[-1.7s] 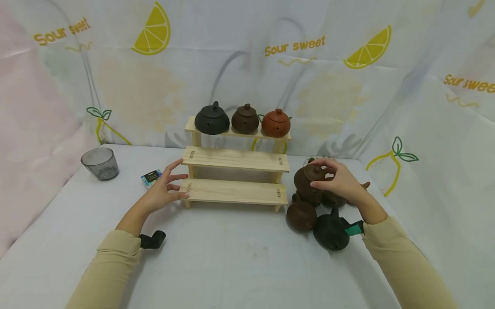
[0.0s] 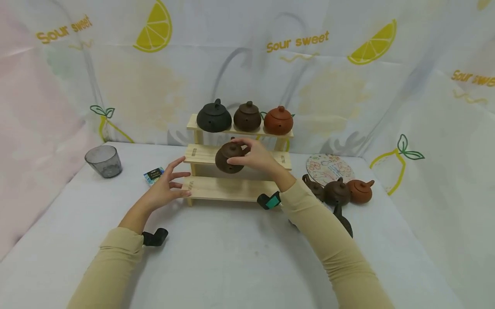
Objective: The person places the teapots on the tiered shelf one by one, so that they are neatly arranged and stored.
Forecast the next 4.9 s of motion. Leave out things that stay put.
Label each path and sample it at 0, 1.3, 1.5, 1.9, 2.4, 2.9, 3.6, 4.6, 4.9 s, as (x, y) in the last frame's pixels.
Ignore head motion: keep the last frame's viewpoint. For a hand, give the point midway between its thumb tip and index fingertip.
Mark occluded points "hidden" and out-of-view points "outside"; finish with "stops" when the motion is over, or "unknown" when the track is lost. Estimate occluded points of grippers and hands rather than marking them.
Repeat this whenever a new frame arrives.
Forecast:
brown clay teapot: (230, 158) (214, 152) stops
right hand: (225, 151) (209, 149) (210, 149) (220, 152) (243, 161) (262, 169) (291, 178) (323, 200) (332, 210)

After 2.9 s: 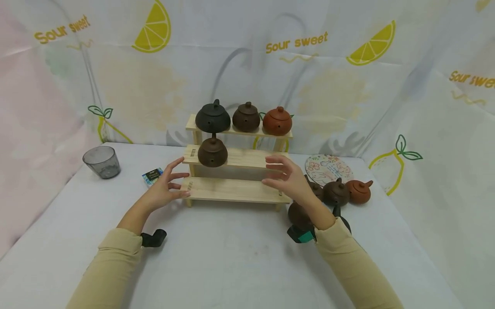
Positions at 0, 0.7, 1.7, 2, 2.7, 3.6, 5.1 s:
right hand: (261, 170) (291, 178) (322, 200) (331, 211) (336, 229) (331, 231) (336, 218)

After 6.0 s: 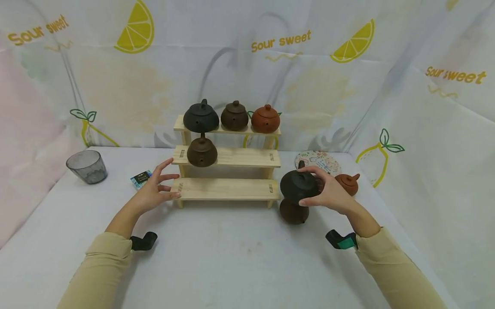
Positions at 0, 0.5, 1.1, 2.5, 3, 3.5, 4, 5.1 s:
black clay teapot: (299, 186) (280, 179) (258, 170) (236, 156) (237, 157) (234, 158) (235, 153) (234, 153)
right hand: (295, 186) (275, 178) (253, 169) (232, 156) (234, 157) (231, 157) (233, 151) (259, 158)

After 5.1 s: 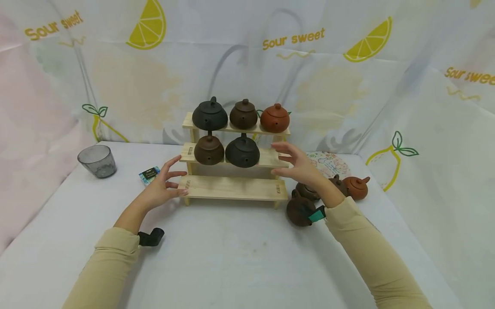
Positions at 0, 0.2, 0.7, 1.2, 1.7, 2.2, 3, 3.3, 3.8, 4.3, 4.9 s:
round brown clay teapot: (300, 211) (300, 211) (300, 211) (300, 211) (300, 211) (301, 211) (301, 214) (300, 218) (304, 209) (297, 191) (285, 171)
right hand: (267, 158) (274, 163) (288, 179) (301, 197) (304, 209) (301, 211) (296, 215) (296, 218) (300, 208) (294, 192) (280, 170)

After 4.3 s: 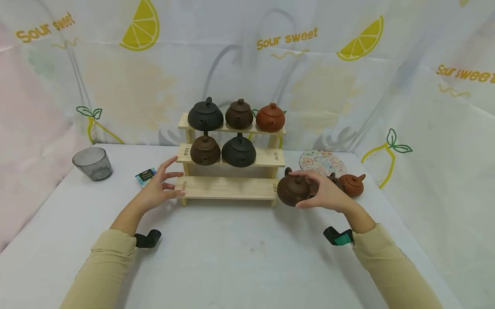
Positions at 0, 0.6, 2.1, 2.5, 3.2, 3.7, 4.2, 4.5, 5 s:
round brown clay teapot: (293, 190) (281, 170) (271, 152) stops
dark brown clay teapot: (304, 187) (304, 187) (304, 187) (304, 187) (304, 187) (304, 187) (303, 190) (302, 192) (297, 195)
right hand: (290, 191) (276, 169) (268, 149) (279, 152) (294, 173) (300, 184) (299, 189) (296, 193) (294, 196)

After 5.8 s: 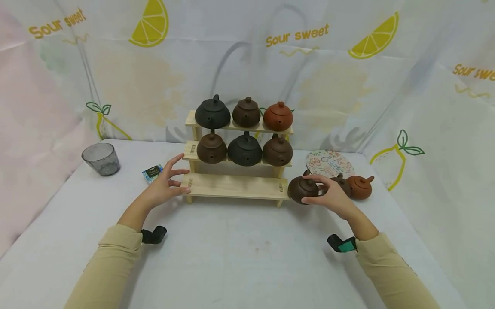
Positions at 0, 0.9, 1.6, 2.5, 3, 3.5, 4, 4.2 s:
dark brown clay teapot: (303, 190) (276, 190) (245, 190) (213, 185) (209, 185) stops
right hand: (300, 188) (271, 191) (238, 191) (205, 186) (202, 185) (217, 187) (240, 191) (248, 193)

